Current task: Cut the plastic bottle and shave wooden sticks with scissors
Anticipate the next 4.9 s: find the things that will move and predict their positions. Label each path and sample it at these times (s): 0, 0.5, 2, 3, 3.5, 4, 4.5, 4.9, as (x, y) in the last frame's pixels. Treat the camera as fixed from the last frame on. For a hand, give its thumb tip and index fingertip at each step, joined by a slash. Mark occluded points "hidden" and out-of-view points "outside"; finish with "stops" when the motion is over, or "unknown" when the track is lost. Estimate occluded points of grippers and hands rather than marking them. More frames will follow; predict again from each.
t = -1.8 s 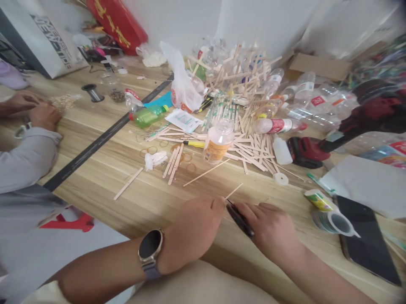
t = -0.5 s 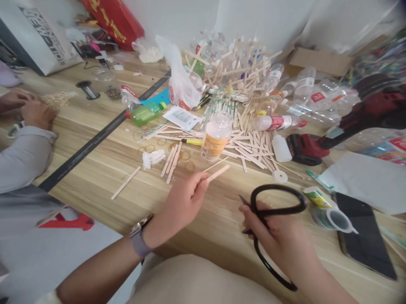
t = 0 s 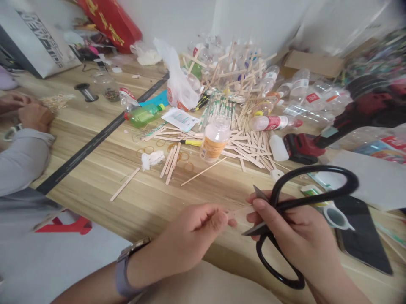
black loop-handled scissors: (271, 218) (255, 223) (242, 218) (228, 223) (245, 220) (248, 224) (251, 228) (252, 227)
flat wooden craft stick: (230, 213) (221, 205) (223, 201) (218, 198) (221, 199) (224, 199) (226, 198) (228, 197)
left hand: (228, 210)/(232, 229) (217, 206)/(218, 220) (209, 220)/(217, 215) (213, 214)/(217, 214) (211, 215)/(215, 216) (214, 215)/(219, 216) (214, 213)/(223, 207) (216, 212)/(224, 207)
right hand: (250, 197)/(245, 205) (241, 211)/(237, 215) (229, 213)/(228, 225) (237, 208)/(224, 200) (224, 206)/(230, 228) (228, 206)/(233, 226) (231, 205)/(237, 234) (233, 204)/(241, 238)

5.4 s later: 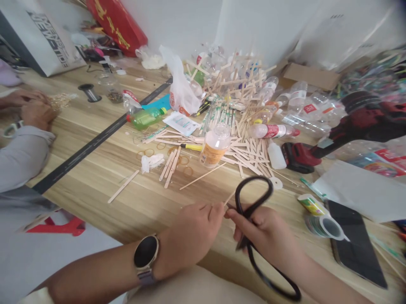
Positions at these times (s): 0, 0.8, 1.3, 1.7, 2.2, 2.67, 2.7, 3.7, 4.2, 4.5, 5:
black loop-handled scissors: (247, 231) (256, 232) (249, 231) (251, 231) (252, 234) (252, 231) (252, 225) (244, 225) (228, 213) (223, 222) (239, 218)
flat wooden craft stick: (226, 203) (229, 199) (229, 201) (228, 202) (233, 203) (229, 210) (227, 211) (210, 197) (209, 200) (212, 203) (222, 206)
left hand: (216, 216)/(220, 215) (232, 210)/(221, 215) (226, 204)/(224, 220) (226, 206)/(228, 218) (228, 207)/(228, 223) (228, 213)/(218, 235) (228, 213)/(217, 235) (206, 195)/(203, 216) (205, 205)/(208, 215) (208, 214)/(209, 222) (212, 223)/(213, 225)
right hand: (230, 209)/(234, 239) (234, 202)/(229, 220) (230, 209)/(235, 232) (232, 210)/(235, 234) (231, 214)/(236, 236) (236, 221)/(233, 223) (233, 222)/(232, 229) (225, 220)/(222, 219) (216, 213)/(217, 214) (232, 214)/(218, 208) (227, 217)/(222, 218)

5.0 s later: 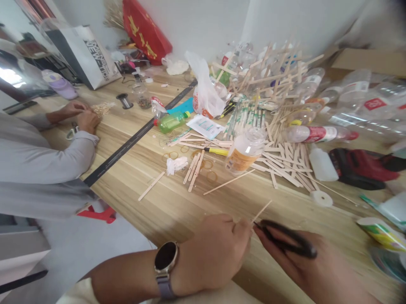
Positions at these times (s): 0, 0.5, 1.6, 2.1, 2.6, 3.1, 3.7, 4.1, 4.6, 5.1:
black loop-handled scissors: (278, 238) (277, 250) (309, 257) (309, 267) (304, 269) (278, 269) (306, 280) (295, 257) (283, 239) (290, 239)
flat wooden craft stick: (254, 220) (255, 220) (272, 222) (271, 234) (265, 228) (255, 238) (266, 236) (239, 209) (251, 223) (251, 223)
left hand: (243, 238)/(243, 240) (247, 238)/(252, 235) (274, 238)/(268, 214) (278, 249)/(271, 260) (267, 234)/(266, 253) (267, 235)/(256, 251) (262, 239)/(271, 240) (244, 204)/(250, 215) (249, 223)/(252, 245) (248, 226)/(249, 247)
right hand: (262, 236)/(254, 233) (279, 237)/(271, 244) (283, 240)/(276, 239) (277, 248)/(290, 279) (267, 240)/(282, 282) (277, 243)/(275, 251) (264, 245)/(282, 283) (262, 229)/(274, 263) (262, 223)/(271, 248) (264, 224)/(270, 250)

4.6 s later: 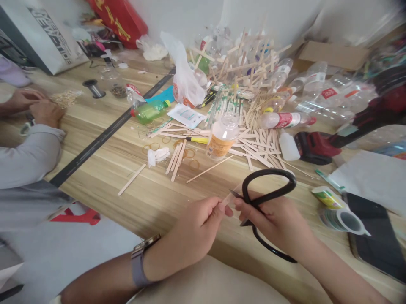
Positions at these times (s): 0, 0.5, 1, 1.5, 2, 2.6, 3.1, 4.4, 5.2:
black loop-handled scissors: (252, 211) (258, 210) (262, 210) (258, 218) (264, 215) (263, 209) (254, 221) (240, 231) (250, 222)
left hand: (224, 202)/(227, 221) (224, 204)/(225, 223) (228, 204)/(227, 225) (227, 202)/(227, 224) (222, 202)/(224, 219) (226, 202)/(221, 221) (224, 198)/(222, 218) (231, 215)/(224, 231) (221, 205)/(222, 213)
right hand: (235, 199)/(244, 220) (237, 200)/(242, 222) (239, 201)/(244, 226) (243, 199)/(249, 222) (244, 201)/(247, 218) (240, 197)/(243, 227) (243, 200)/(246, 227) (261, 212)/(252, 208) (231, 203)/(235, 232)

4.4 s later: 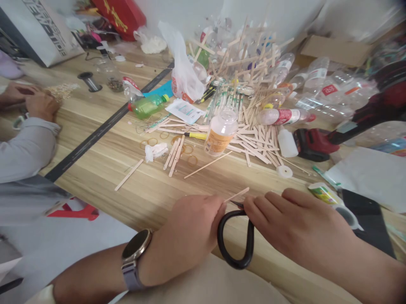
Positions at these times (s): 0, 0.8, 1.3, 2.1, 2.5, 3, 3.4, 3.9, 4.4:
black loop-handled scissors: (237, 225) (247, 216) (255, 214) (265, 230) (258, 221) (265, 222) (258, 226) (255, 227) (251, 221)
flat wooden craft stick: (228, 199) (227, 190) (230, 191) (235, 193) (230, 195) (226, 191) (229, 192) stops
left hand: (229, 209)/(221, 225) (218, 199)/(219, 207) (227, 200)/(231, 199) (230, 201)/(234, 218) (235, 199)/(227, 223) (231, 192)/(238, 202) (235, 195)/(236, 217) (234, 197)/(235, 219) (233, 200)/(227, 224)
right hand: (258, 206)/(249, 202) (228, 197)/(231, 226) (236, 195)/(242, 221) (238, 205)/(247, 239) (236, 204)/(235, 211) (246, 200)/(255, 233) (236, 201)/(246, 239) (235, 202)/(240, 231) (238, 211)/(233, 213)

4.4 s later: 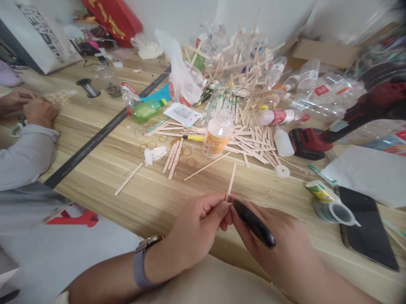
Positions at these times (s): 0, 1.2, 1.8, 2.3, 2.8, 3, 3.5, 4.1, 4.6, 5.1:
black loop-handled scissors: (250, 220) (272, 217) (256, 207) (254, 211) (252, 206) (247, 205) (245, 206) (249, 200) (243, 200) (246, 202)
flat wooden craft stick: (228, 194) (231, 196) (225, 196) (228, 198) (226, 193) (223, 193) (223, 193) (219, 185) (219, 186) (231, 190)
left hand: (232, 200)/(227, 224) (235, 199)/(239, 222) (224, 200)/(228, 208) (226, 202)/(228, 217) (219, 202)/(225, 211) (218, 202)/(223, 206) (219, 193)/(225, 212) (214, 184)/(221, 200) (213, 182)/(213, 203) (224, 190)/(224, 203)
right hand: (237, 211)/(232, 213) (252, 204)/(248, 213) (240, 201)/(243, 206) (233, 204)/(240, 204) (233, 199)/(250, 211) (225, 197)/(237, 208) (222, 191)/(232, 214) (225, 189)/(237, 206) (222, 190)/(233, 202) (226, 192)/(239, 224)

